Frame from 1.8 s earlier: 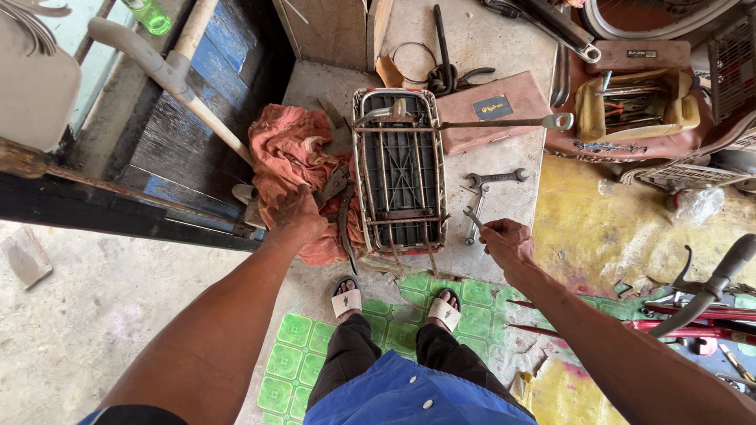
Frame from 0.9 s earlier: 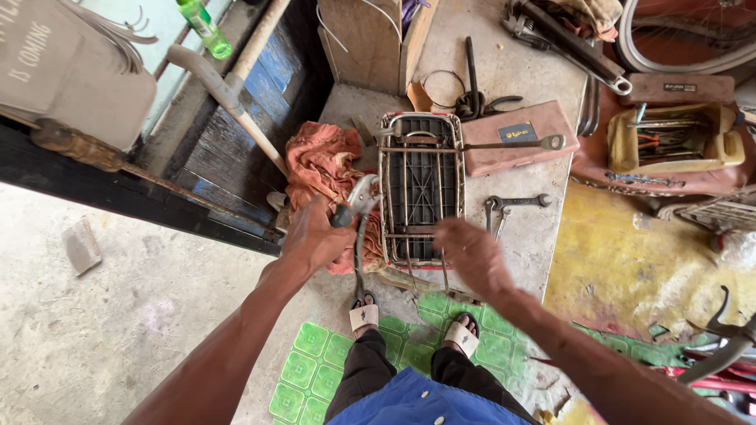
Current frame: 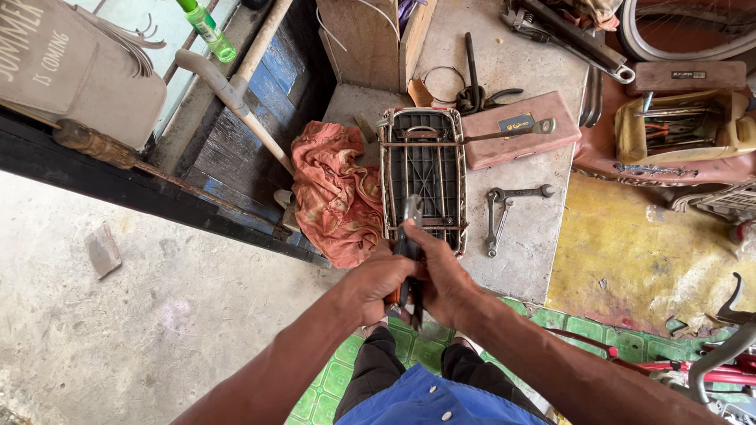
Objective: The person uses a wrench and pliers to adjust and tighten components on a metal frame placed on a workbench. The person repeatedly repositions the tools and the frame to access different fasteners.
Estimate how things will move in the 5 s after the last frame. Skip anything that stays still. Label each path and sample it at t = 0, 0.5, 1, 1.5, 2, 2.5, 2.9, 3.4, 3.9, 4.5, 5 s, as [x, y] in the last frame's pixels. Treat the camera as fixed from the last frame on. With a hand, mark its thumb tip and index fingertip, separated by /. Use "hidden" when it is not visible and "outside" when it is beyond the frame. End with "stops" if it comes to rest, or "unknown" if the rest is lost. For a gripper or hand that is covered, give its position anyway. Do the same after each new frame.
locking pliers with black and orange grip: [409, 254] [495, 248] [518, 243] [495, 242] [478, 228] [483, 222] [486, 228] [484, 231] [483, 233] [488, 232] [483, 227]
left hand: [430, 271]/[427, 275] [508, 247]/[505, 258] [532, 238]/[527, 246] [510, 235]/[504, 249] [494, 212]/[488, 234] [501, 207]/[493, 227] [508, 218]/[501, 235] [504, 226]/[492, 243] [501, 228]/[482, 244] [507, 227]/[488, 239] [504, 220]/[487, 253]
right hand: [411, 226]/[394, 258] [500, 219]/[492, 246] [523, 212]/[517, 236] [500, 213]/[494, 233] [489, 202]/[477, 219] [491, 201]/[481, 215] [494, 210]/[487, 221] [491, 184]/[477, 213] [486, 193]/[480, 223] [491, 200]/[485, 219] [489, 193]/[467, 217]

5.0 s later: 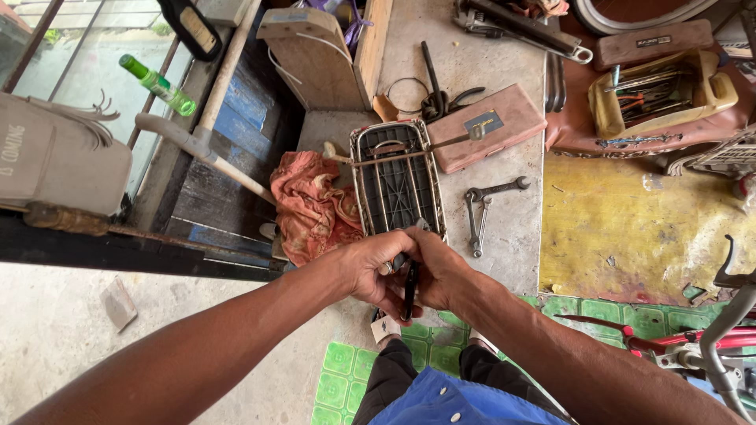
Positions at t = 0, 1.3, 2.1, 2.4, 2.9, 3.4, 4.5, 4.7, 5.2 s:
metal bicycle rack with seat pad: [398, 185] [417, 184] [246, 232] [189, 243] [110, 331] [132, 353] [173, 329] [160, 319] [139, 302]
locking pliers with black and orange grip: [408, 264] [408, 233] [226, 281] [161, 295] [71, 395] [92, 424] [141, 393] [130, 381] [108, 362]
small steel wrench: [471, 222] [470, 210] [288, 259] [231, 270] [156, 358] [178, 383] [212, 350] [194, 338] [160, 315]
left hand: [420, 258]/[418, 287] [407, 241]/[416, 257] [223, 288]/[237, 304] [155, 304]/[170, 318] [68, 401]/[84, 415] outside [142, 400]/[156, 416] [133, 389]/[142, 404] [111, 368]/[117, 381]
right hand: [406, 232]/[392, 257] [477, 212]/[477, 214] [307, 259]/[309, 261] [252, 270]/[256, 273] [184, 351]/[188, 353] [206, 375]/[210, 377] [235, 340]/[238, 340] [217, 327]/[218, 326] [178, 295]/[183, 300]

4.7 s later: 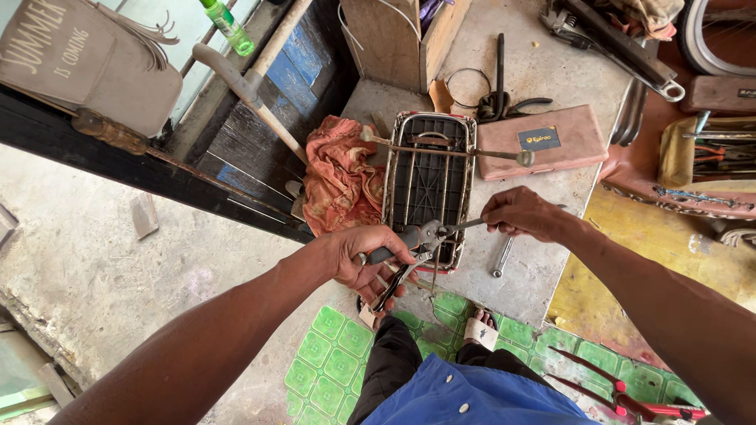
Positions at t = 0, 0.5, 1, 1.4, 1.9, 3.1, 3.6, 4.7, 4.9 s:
metal bicycle rack with seat pad: [429, 189] [396, 163] [407, 153] [435, 158] [463, 164] [428, 167] [416, 181] [436, 170] [437, 173]
locking pliers with black and orange grip: [403, 250] [370, 221] [388, 207] [414, 213] [445, 221] [407, 223] [397, 240] [419, 226] [419, 230]
small steel wrench: [474, 222] [429, 187] [421, 173] [480, 180] [506, 210] [472, 214] [437, 202] [478, 214] [479, 217]
left hand: [411, 260]/[411, 281] [378, 229]/[377, 247] [393, 217]/[389, 234] [415, 222]/[420, 243] [448, 230]/[449, 251] [413, 230]/[419, 253] [403, 254]/[404, 272] [424, 237]/[426, 256] [424, 240]/[427, 258]
right hand: [482, 219]/[479, 219] [432, 169]/[434, 177] [411, 151]/[413, 159] [489, 166]/[487, 178] [520, 205]/[514, 209] [486, 213]/[481, 214] [434, 182]/[435, 187] [491, 211]/[491, 215] [491, 215]/[490, 218]

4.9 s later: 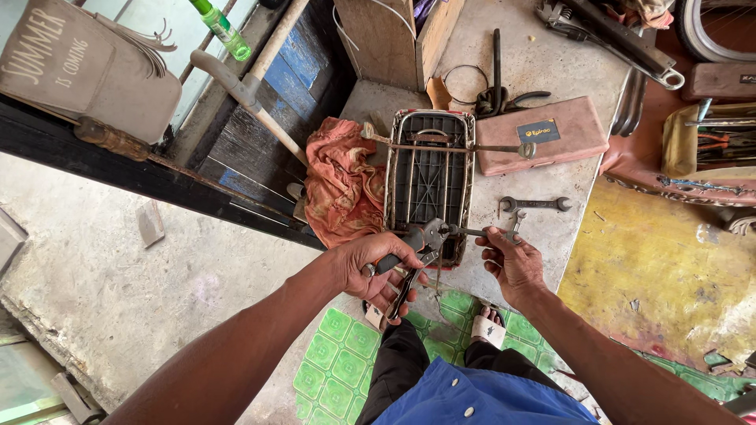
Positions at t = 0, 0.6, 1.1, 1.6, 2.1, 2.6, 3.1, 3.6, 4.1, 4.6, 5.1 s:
metal bicycle rack with seat pad: [430, 187] [416, 185] [396, 180] [412, 169] [422, 179] [420, 179] [421, 161] [417, 170] [414, 190] [406, 176] [406, 163]
locking pliers with black and orange grip: [412, 251] [398, 251] [378, 245] [393, 233] [405, 244] [403, 246] [405, 224] [401, 235] [398, 256] [389, 240] [387, 224]
small steel wrench: [478, 233] [467, 222] [402, 200] [462, 213] [471, 215] [461, 204] [469, 208] [466, 216] [452, 212] [442, 196] [436, 181]
left hand: [418, 262]/[421, 282] [401, 264]/[404, 284] [384, 260]/[386, 277] [398, 244]/[402, 263] [411, 256]/[412, 274] [408, 260]/[410, 277] [409, 237]/[412, 255] [406, 250]/[407, 266] [404, 270]/[404, 287] [391, 254]/[395, 269] [391, 238]/[393, 252]
right hand: [491, 230]/[490, 233] [471, 212]/[470, 218] [390, 179]/[402, 190] [475, 203]/[472, 213] [482, 207]/[477, 210] [466, 191]/[465, 203] [481, 202]/[476, 206] [478, 212]/[474, 215] [450, 198]/[455, 208] [439, 178]/[448, 193] [434, 170]/[442, 180]

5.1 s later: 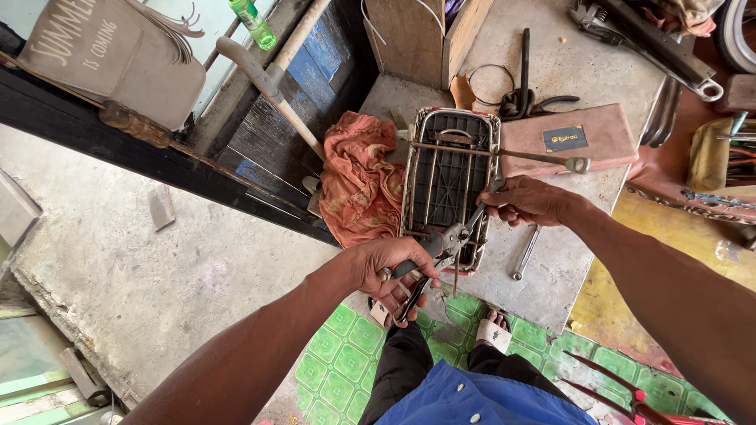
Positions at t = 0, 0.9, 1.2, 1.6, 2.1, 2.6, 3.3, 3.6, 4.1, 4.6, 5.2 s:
metal bicycle rack with seat pad: [450, 189] [435, 167] [445, 179] [462, 184] [522, 172] [511, 168] [496, 174] [488, 177] [479, 177] [448, 185] [448, 185]
locking pliers with black and orange grip: [428, 256] [417, 230] [432, 243] [442, 251] [485, 245] [473, 238] [461, 242] [458, 242] [454, 244] [461, 255] [514, 249]
small steel wrench: [480, 209] [457, 198] [450, 202] [471, 198] [515, 233] [502, 234] [496, 233] [491, 223] [484, 215] [513, 204] [533, 239]
left hand: [431, 272]/[432, 287] [419, 246]/[418, 258] [436, 260]/[433, 273] [442, 268]/[447, 284] [473, 259]/[494, 273] [460, 252]/[482, 267] [448, 257]/[470, 271] [448, 262]/[473, 270] [448, 270]/[467, 272] [466, 270]/[470, 294] [508, 279]/[509, 274]
right hand: [479, 197]/[486, 208] [437, 177]/[455, 187] [439, 193]/[453, 191] [483, 175]/[482, 188] [575, 224]/[568, 222] [549, 220]/[541, 219] [532, 222]/[526, 224] [529, 213]/[524, 216] [516, 199]/[520, 206] [547, 194]/[548, 205] [577, 264]/[572, 247]

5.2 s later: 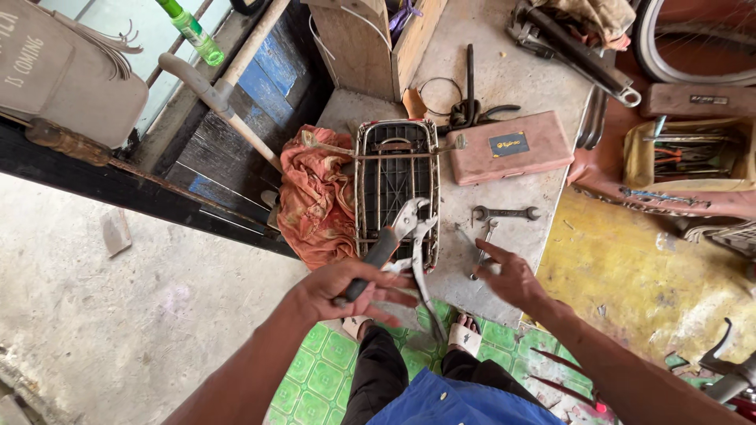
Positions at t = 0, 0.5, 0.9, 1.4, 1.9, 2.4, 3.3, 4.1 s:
locking pliers with black and orange grip: [399, 248] [482, 275] [470, 269] [448, 263] [310, 260] [270, 285] [280, 283] [273, 292]
small steel wrench: [470, 241] [452, 246] stops
left hand: [389, 276]/[399, 272] [503, 329]/[497, 321] [353, 257]/[342, 256] [330, 237]/[331, 231] [288, 222]/[286, 241] [245, 254]/[284, 300] [262, 265]/[297, 304] [255, 278]/[291, 316]
right hand: [477, 260]/[477, 244] [465, 273]/[455, 293] [450, 269]/[475, 277] [421, 263]/[443, 268] [288, 237]/[290, 260] [255, 257]/[266, 279] [266, 257]/[276, 273] [264, 266]/[270, 278]

